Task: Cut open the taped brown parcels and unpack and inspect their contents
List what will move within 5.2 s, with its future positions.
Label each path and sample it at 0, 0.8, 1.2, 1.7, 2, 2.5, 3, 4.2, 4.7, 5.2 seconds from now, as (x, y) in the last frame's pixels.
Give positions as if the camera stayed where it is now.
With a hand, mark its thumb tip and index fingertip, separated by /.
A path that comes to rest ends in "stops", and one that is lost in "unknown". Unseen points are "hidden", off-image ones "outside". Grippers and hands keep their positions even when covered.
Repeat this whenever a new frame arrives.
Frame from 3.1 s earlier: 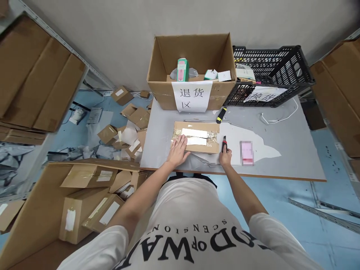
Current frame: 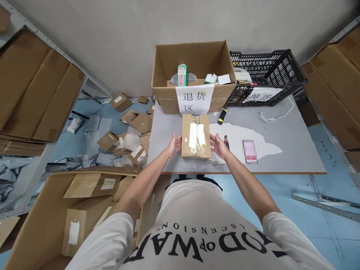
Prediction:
red and black utility knife: (227, 143) (227, 143) (227, 143) (227, 145) (230, 141) (231, 143) (232, 145) (240, 144) (229, 146) (228, 146)
left hand: (173, 132)/(186, 134) (189, 155)/(195, 150) (194, 158)/(196, 153) (191, 146)/(180, 131) (189, 149)/(174, 133) (193, 155)/(183, 133) stops
right hand: (217, 135)/(206, 134) (195, 118)/(195, 126) (209, 118)/(207, 118) (223, 153)/(228, 146) (229, 147)/(230, 140) (232, 149)/(230, 140) (237, 152)/(231, 144) (239, 151)/(241, 142) (226, 154)/(229, 148) (225, 154)/(230, 146)

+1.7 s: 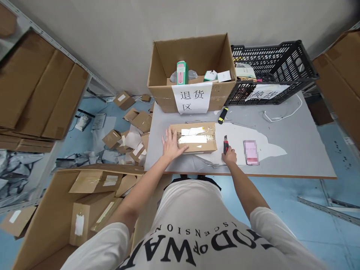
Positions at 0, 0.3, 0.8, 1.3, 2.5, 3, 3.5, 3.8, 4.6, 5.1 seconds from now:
red and black utility knife: (226, 146) (227, 144) (226, 146) (228, 148) (238, 146) (227, 147) (225, 148) (213, 157) stops
left hand: (188, 146)/(177, 131) (186, 149)/(171, 132) (190, 155)/(180, 133) stops
right hand: (223, 153)/(229, 146) (227, 148)/(230, 140) (230, 151)/(229, 141) (235, 154)/(230, 145) (239, 152)/(241, 143) (226, 155)/(229, 148) (225, 154)/(230, 147) (212, 136)/(214, 124) (200, 130)/(195, 125) (196, 121)/(199, 122)

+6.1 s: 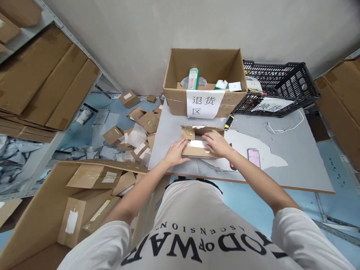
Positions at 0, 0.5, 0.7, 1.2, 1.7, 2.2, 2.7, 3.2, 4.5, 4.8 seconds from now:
left hand: (190, 160)/(188, 140) (181, 159)/(187, 137) (182, 158)/(186, 137) (182, 158)/(184, 137) (184, 156)/(184, 136) (184, 155)/(187, 135) (198, 148)/(198, 146) (198, 150)/(199, 146) (190, 160)/(182, 138) (191, 161)/(183, 137)
right hand: (206, 145)/(201, 137) (195, 154)/(197, 144) (196, 155)/(197, 146) (198, 158)/(198, 153) (218, 156)/(217, 153) (218, 168)/(219, 163) (212, 148)/(208, 145) (207, 144)/(204, 145) (225, 155)/(221, 133) (224, 158)/(222, 134)

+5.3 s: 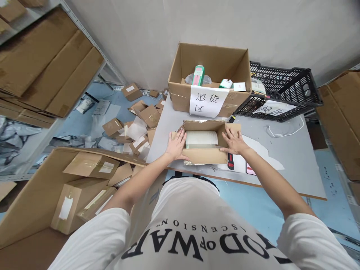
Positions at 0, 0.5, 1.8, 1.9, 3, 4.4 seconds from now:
taped brown cardboard parcel: (205, 143) (204, 144) (204, 143) (205, 142) (195, 147) (177, 139)
green paperback book: hidden hidden hidden hidden (217, 146) (201, 142)
white foam wrapping sheet: (201, 139) (197, 138) hidden hidden (233, 148) (243, 144)
left hand: (190, 158)/(186, 134) (197, 160)/(193, 140) (197, 160)/(193, 141) (197, 160)/(193, 141) (197, 160)/(192, 137) (188, 140)/(190, 135)
right hand: (220, 150)/(222, 134) (204, 149)/(206, 131) unknown

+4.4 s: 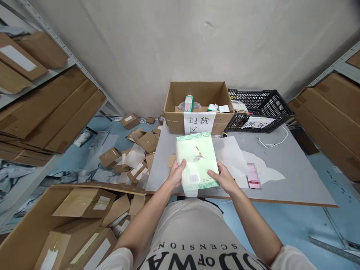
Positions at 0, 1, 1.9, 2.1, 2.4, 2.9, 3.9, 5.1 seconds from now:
green paperback book: (197, 160) (201, 154) (204, 159) (211, 155) (231, 138) (257, 97) (240, 104) (239, 107)
white foam wrapping sheet: (231, 157) (218, 136) (233, 149) (213, 149) (194, 148) (202, 152) (202, 154) hidden
left hand: (185, 160)/(187, 155) (194, 159)/(203, 157) (188, 151)/(200, 153) unknown
right hand: (209, 173)/(206, 159) (197, 184)/(195, 165) (217, 170)/(215, 161) (225, 166)/(222, 158) (244, 150)/(241, 145) (263, 104)/(265, 100) (244, 114)/(245, 112) (204, 168)/(204, 155)

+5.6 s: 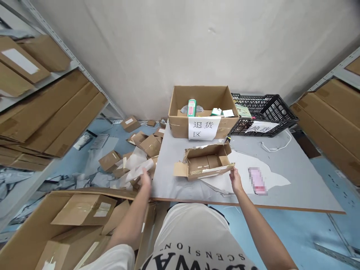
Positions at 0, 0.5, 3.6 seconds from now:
right hand: (237, 168)/(231, 164) (227, 173)/(221, 170) (91, 238)/(98, 228)

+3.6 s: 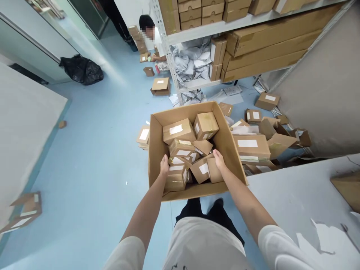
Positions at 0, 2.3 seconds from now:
left hand: (166, 155)/(167, 154) (274, 192)/(273, 176)
right hand: (214, 151)/(214, 148) (331, 258)/(343, 250)

